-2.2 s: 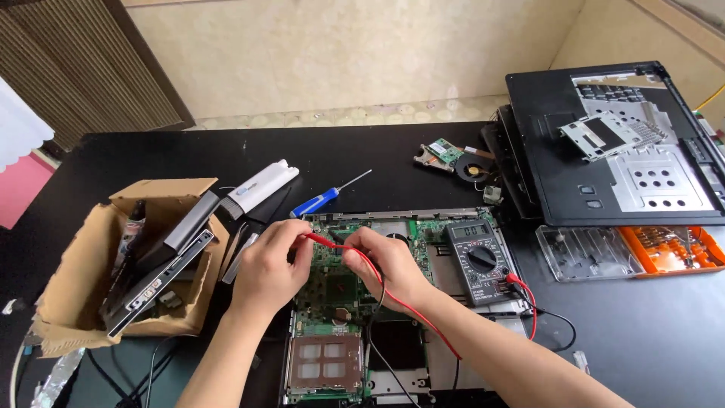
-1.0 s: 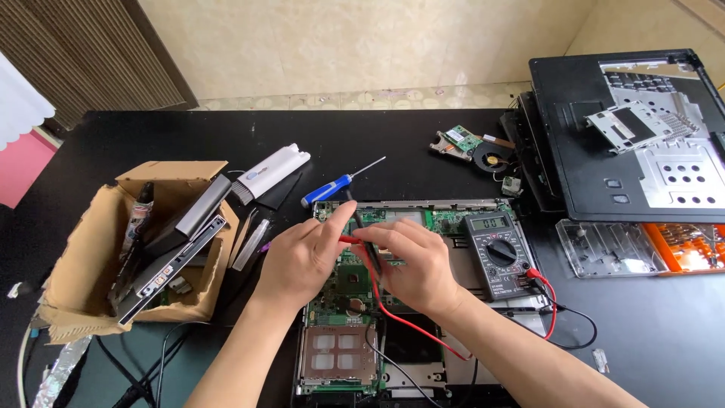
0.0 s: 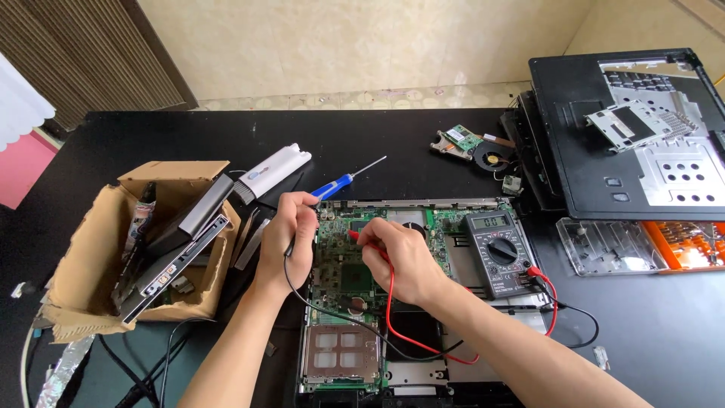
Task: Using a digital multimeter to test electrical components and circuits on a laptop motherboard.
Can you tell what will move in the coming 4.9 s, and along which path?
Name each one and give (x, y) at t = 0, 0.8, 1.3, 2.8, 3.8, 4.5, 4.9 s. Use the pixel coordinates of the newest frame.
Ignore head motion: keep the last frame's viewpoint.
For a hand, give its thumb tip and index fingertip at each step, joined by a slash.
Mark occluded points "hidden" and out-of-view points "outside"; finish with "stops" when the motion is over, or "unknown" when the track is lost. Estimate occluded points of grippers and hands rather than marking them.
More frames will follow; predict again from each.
black multimeter probe: (292, 241) (320, 255) (323, 255) (323, 252) (323, 254) (301, 251) (310, 257)
left hand: (305, 208)/(313, 204) (342, 243)/(337, 244) (342, 245)/(338, 248) (343, 245)/(340, 244) (342, 245)/(338, 244) (323, 239)/(316, 239) (327, 245)/(321, 248)
right hand: (372, 247)/(364, 246) (376, 251)/(366, 250) (376, 251)/(366, 250) (376, 249)/(364, 249) (374, 251)/(365, 251) (362, 256)/(354, 254) (359, 257)/(353, 257)

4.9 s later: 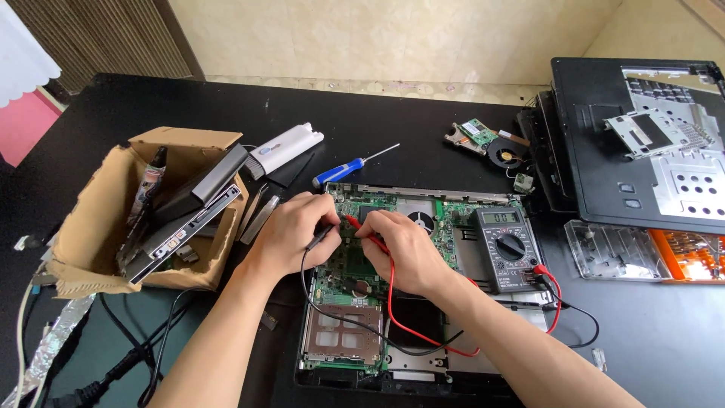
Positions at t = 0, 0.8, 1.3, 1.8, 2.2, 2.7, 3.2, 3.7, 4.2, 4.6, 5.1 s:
black multimeter probe: (319, 236) (320, 236) (319, 236) (319, 236) (323, 228) (326, 205) stops
left hand: (337, 225)/(331, 228) (338, 227)/(331, 230) (338, 226)/(330, 230) (338, 227)/(330, 229) (342, 221)/(334, 222) (342, 204)/(342, 205) stops
right hand: (369, 240)/(363, 240) (365, 225)/(356, 218) (364, 225)/(355, 217) (362, 225)/(353, 217) (361, 226)/(352, 217) (364, 224)/(353, 218) (363, 224)/(354, 219) (363, 225)/(354, 218) (364, 223)/(353, 218) (364, 225)/(353, 217) (368, 221)/(358, 213)

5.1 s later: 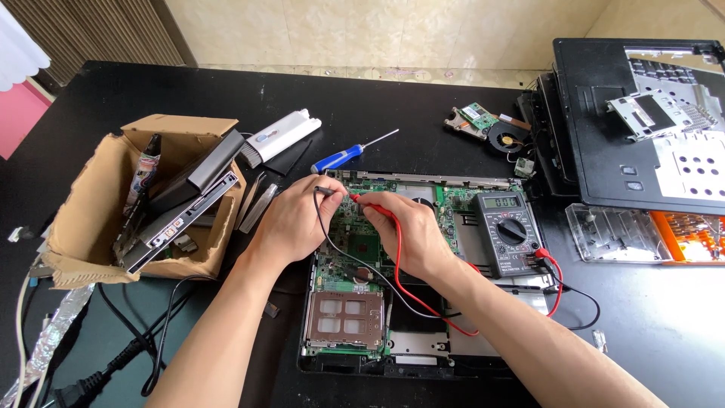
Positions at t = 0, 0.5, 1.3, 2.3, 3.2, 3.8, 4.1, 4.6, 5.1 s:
red multimeter probe: (370, 205) (369, 206) (368, 207) (372, 208) (525, 190) (500, 223) (433, 257) (442, 235) (431, 241)
black multimeter probe: (326, 190) (326, 190) (330, 193) (331, 196) (331, 195) (347, 244) (361, 275) (387, 247) (397, 258)
left hand: (342, 192)/(341, 197) (343, 192)/(340, 197) (347, 195)/(347, 197) (349, 196)/(347, 199) (343, 197)/(346, 197) (373, 234)/(371, 237) (397, 262)/(388, 264) (404, 243)/(401, 235) (404, 261)/(401, 251)
right hand: (368, 208)/(359, 199) (366, 208)/(356, 199) (365, 211)/(356, 203) (369, 213)/(357, 212) (529, 230)/(521, 226) (471, 266)/(492, 265) (453, 307)/(421, 258) (437, 251)/(434, 230) (431, 253)/(425, 241)

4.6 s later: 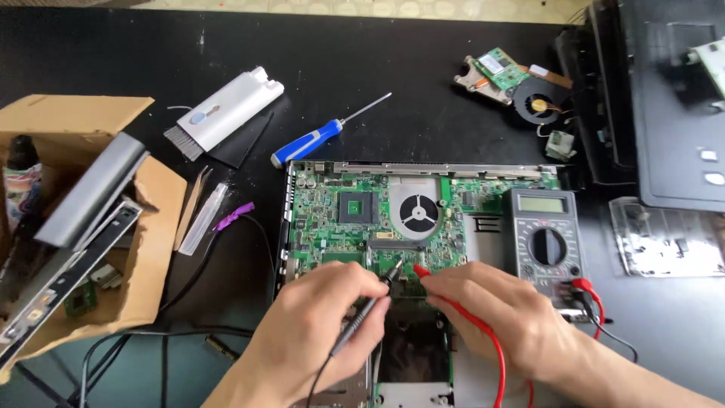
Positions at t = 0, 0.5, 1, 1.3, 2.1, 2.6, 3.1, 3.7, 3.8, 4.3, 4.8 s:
red multimeter probe: (437, 286) (422, 285) (424, 291) (425, 294) (554, 210) (546, 217) (419, 298) stops
black multimeter probe: (360, 315) (378, 312) (379, 320) (377, 323) (380, 318) (378, 323) (375, 322) (381, 322) stops
multimeter rotary dial: (546, 246) (546, 246) (546, 246) (546, 246) (531, 255) stops
left hand: (384, 306)/(380, 297) (388, 311)/(382, 305) (388, 317)/(383, 314) (388, 318)/(382, 311) (389, 314)/(383, 317) (393, 317)/(383, 314) (389, 313)/(381, 313) (388, 314)/(379, 321) (390, 314)/(378, 321) (391, 312)/(381, 319) (390, 315)/(376, 322)
right hand: (431, 306)/(426, 282) (423, 303)/(414, 287) (427, 306)/(418, 294) (426, 310)/(419, 298) (547, 264)/(572, 254) (528, 307)/(526, 267) (407, 324)/(418, 320) (406, 317)/(421, 318) stops

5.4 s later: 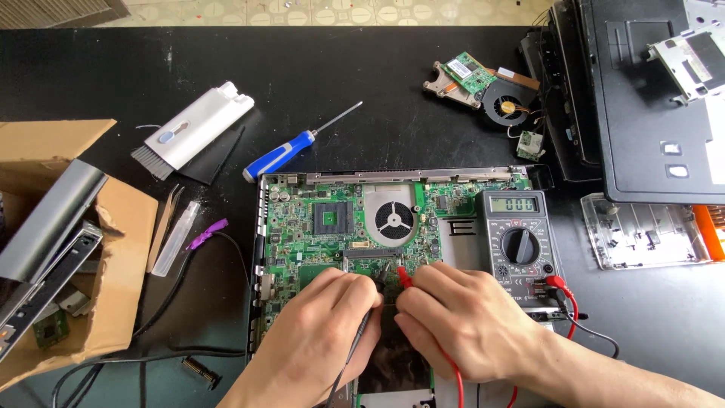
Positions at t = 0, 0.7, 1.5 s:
red multimeter probe: (410, 288) (436, 268) (437, 269)
black multimeter probe: (366, 318) (393, 297) (397, 292)
left hand: (377, 309)/(367, 312) (400, 288)/(420, 253) (402, 290)/(419, 257)
right hand: (399, 312)/(409, 311) (421, 285)/(444, 301) (423, 287)/(445, 300)

